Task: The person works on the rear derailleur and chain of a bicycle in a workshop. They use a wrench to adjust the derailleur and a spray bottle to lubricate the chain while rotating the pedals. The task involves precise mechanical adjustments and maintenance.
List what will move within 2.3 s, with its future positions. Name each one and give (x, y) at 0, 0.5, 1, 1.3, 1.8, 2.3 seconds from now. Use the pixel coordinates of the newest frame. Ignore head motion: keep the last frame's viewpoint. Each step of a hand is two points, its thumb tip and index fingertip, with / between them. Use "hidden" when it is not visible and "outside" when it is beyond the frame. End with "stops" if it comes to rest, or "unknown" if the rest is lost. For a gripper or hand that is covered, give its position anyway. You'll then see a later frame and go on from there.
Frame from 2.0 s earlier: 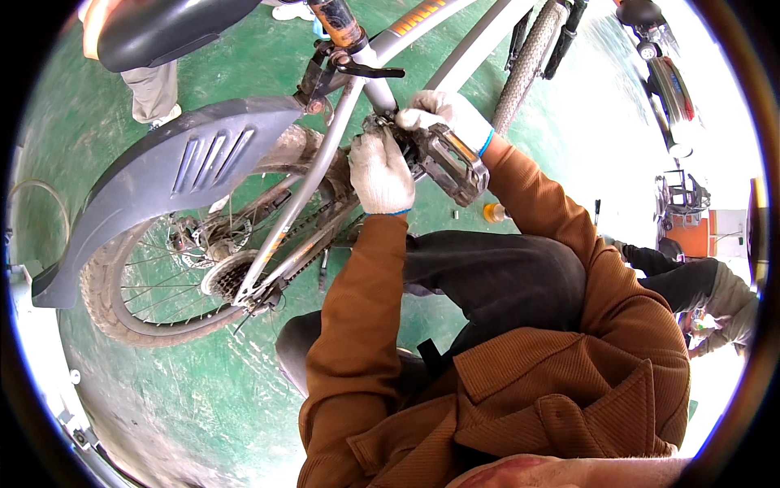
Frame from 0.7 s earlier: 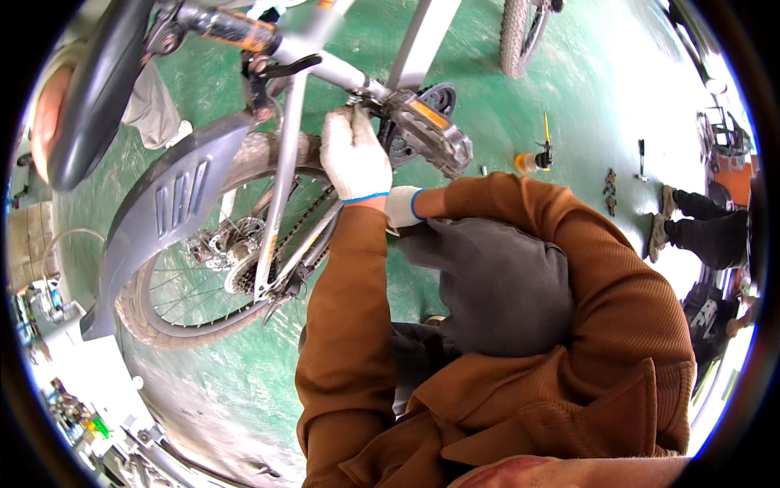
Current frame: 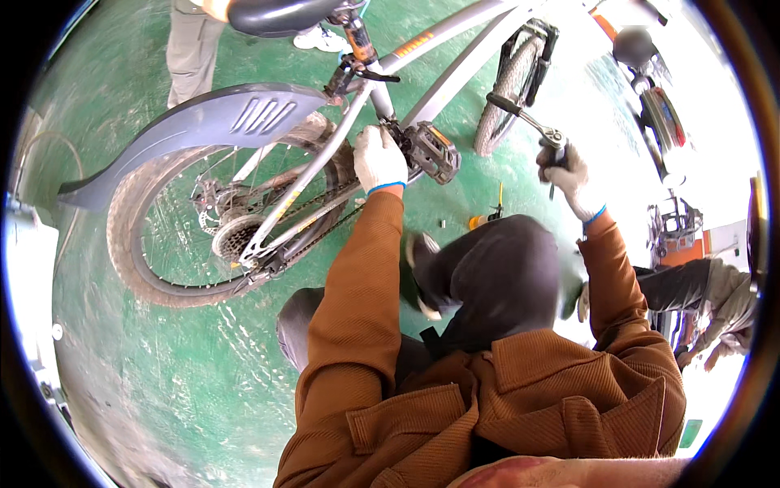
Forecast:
ratchet wrench with black handle: (531, 121) (305, 256) (319, 218) (314, 217) (321, 250) (320, 255)
left hand: (384, 130)/(380, 134) (392, 129)/(389, 131) (398, 123)/(393, 130) (398, 121)/(394, 127) (396, 120)/(393, 126) (387, 123)/(386, 131)
right hand: (545, 167)/(541, 146) (337, 249)/(310, 239) (322, 209)/(322, 199) (323, 215)/(309, 208) (324, 238)/(322, 225) (324, 248)/(323, 233)

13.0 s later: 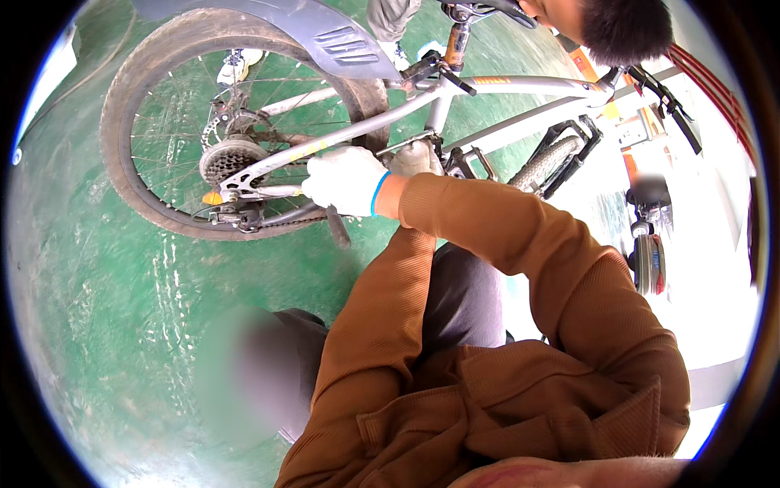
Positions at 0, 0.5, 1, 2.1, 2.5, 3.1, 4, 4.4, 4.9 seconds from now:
ratchet wrench with black handle: (333, 217) (328, 214) (296, 188) (331, 213) (334, 228) (336, 220) stops
black bicycle pedal and crank: (469, 165) (469, 165) (469, 165) (469, 165) (469, 165) (470, 188) (375, 234) (379, 245) (379, 248)
right hand: (323, 192)/(323, 190) (317, 186)/(321, 184) (308, 187)/(305, 183) (478, 150)/(459, 144) (460, 164)/(450, 154) (454, 177)/(451, 169) (384, 240)/(391, 258) (395, 244)/(405, 256) (442, 155)/(438, 135)

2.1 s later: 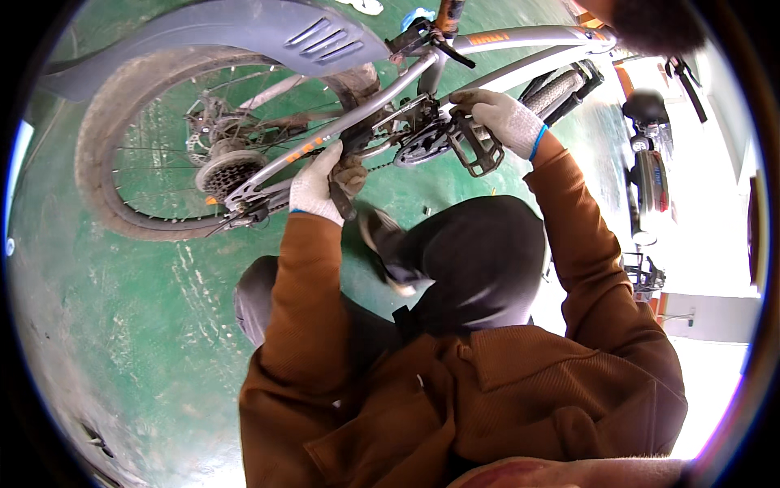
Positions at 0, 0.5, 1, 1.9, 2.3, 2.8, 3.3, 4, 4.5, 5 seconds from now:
ratchet wrench with black handle: (338, 192) (342, 203) (342, 197) (344, 193) (346, 195) (344, 197) (353, 212) (330, 165) (328, 167) (310, 212)
black bicycle pedal and crank: (475, 144) (475, 144) (475, 154) (383, 201) (388, 204) stops
left hand: (337, 145)/(343, 148) (338, 152)/(346, 165) (334, 148)/(351, 166) (333, 151)/(352, 168) (338, 157)/(353, 169) (342, 159)/(352, 169) (336, 143)/(345, 170) (341, 147)/(338, 166) (342, 143)/(339, 162) (292, 173)/(312, 196)
right hand: (480, 110)/(459, 100) (461, 119)/(449, 106) (456, 131)/(451, 120) (392, 202)/(402, 216) (403, 199)/(413, 207) (442, 118)/(436, 95) (426, 107)/(426, 99) (427, 106)/(426, 99) (426, 107)/(425, 100) (452, 115)/(447, 102)

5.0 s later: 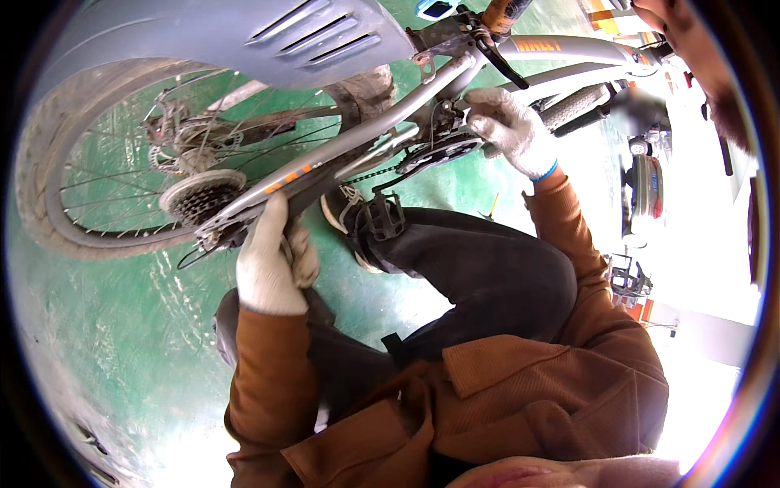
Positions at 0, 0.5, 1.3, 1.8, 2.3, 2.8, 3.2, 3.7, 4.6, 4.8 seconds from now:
ratchet wrench with black handle: (292, 262) (303, 183) (247, 308) (242, 324) (236, 321) stops
black bicycle pedal and crank: (384, 217) (384, 217) (384, 217) (382, 213) (506, 170) (379, 216) (491, 177) (459, 187) (385, 213) (385, 213)
left hand: (271, 194)/(296, 221) (239, 261)/(268, 263) (221, 347)/(232, 346) (236, 328)/(214, 334) (239, 327)/(223, 329) (241, 331)/(228, 340) (244, 327)/(232, 336) (239, 327)/(231, 337) (206, 292)/(194, 304) (285, 263)/(267, 265)
right hand: (471, 124)/(465, 105) (474, 147)/(470, 134) (416, 200)/(418, 197) (380, 221)/(403, 218) (497, 166)/(507, 162) (379, 206)/(381, 205) (493, 184)/(496, 176) (443, 193)/(440, 186) (455, 234)/(480, 219) (454, 221)/(473, 209)

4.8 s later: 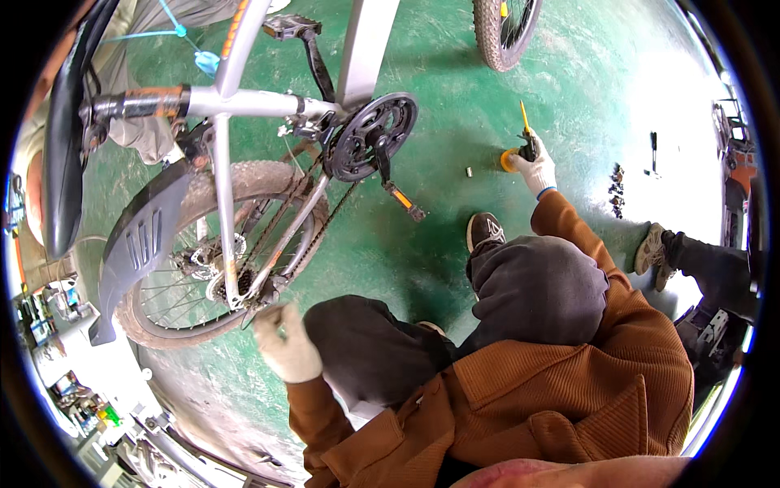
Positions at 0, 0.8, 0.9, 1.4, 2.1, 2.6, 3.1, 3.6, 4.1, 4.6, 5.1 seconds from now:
oil spray bottle with yellow nozzle: (518, 156) (506, 122) (492, 108) (427, 66) (400, 77) (415, 96) (223, 323) (237, 392) (249, 384) stops
black bicycle pedal and crank: (406, 203) (413, 197) (420, 191) (432, 180) (461, 149) (460, 131) (450, 138) (437, 148) (460, 131) (485, 94) (449, 75)
left hand: (295, 304)/(291, 308) (404, 183)/(403, 186) (410, 178)/(410, 183) (420, 165)/(421, 168) (448, 134)/(453, 140) (469, 129)/(460, 137) (338, 313)/(232, 282) (267, 364)/(243, 337) (272, 358)/(250, 332) stops
right hand: (511, 158)/(529, 131) (512, 134)/(489, 108) (502, 119)/(469, 100) (420, 83)/(406, 84) (388, 102)/(386, 94) (414, 113)/(388, 105) (283, 326)/(226, 266) (408, 123)/(416, 101) (446, 130)/(451, 119) (469, 87)/(466, 76) (443, 49)/(425, 50)

